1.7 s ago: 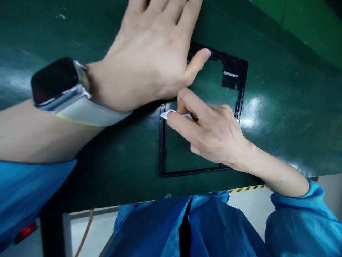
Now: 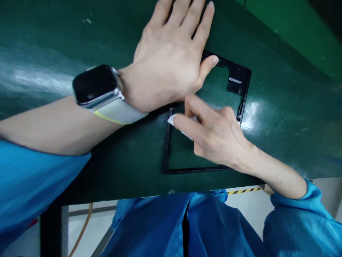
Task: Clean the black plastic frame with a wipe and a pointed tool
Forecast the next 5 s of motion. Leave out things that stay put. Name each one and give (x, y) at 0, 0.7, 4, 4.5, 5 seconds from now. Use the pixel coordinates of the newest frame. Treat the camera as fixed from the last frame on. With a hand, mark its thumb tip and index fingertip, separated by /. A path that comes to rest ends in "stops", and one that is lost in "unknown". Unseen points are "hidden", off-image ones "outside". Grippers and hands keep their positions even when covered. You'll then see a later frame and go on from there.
white wipe: (173, 121) (172, 125) (184, 116) (192, 107) (192, 116)
right hand: (191, 112)/(182, 125) (190, 117)/(182, 127) (181, 104)/(161, 119) (168, 90)/(175, 112) (200, 95)/(185, 108)

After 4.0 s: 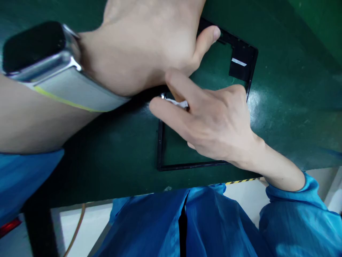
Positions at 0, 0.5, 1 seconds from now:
white wipe: (178, 104) (188, 91) (189, 101)
right hand: (174, 86)/(151, 107) (152, 58)/(168, 99) (198, 69)/(179, 90)

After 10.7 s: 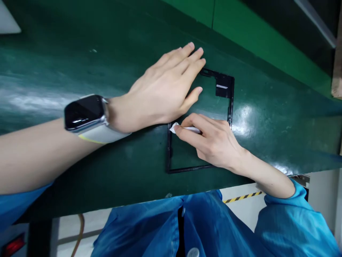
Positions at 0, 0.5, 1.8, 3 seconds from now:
white wipe: (179, 128) (175, 129) (168, 133) (170, 128)
right hand: (189, 126)/(179, 132) (180, 128)/(181, 140) (176, 124)/(179, 135) (174, 127)/(169, 138)

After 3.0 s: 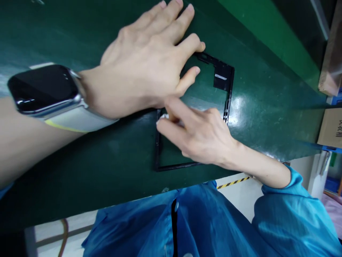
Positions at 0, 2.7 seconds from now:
white wipe: (163, 119) (215, 89)
left hand: (196, 70)/(196, 45) (206, 88)/(198, 86)
right hand: (168, 118)/(162, 130) (254, 96)/(250, 81)

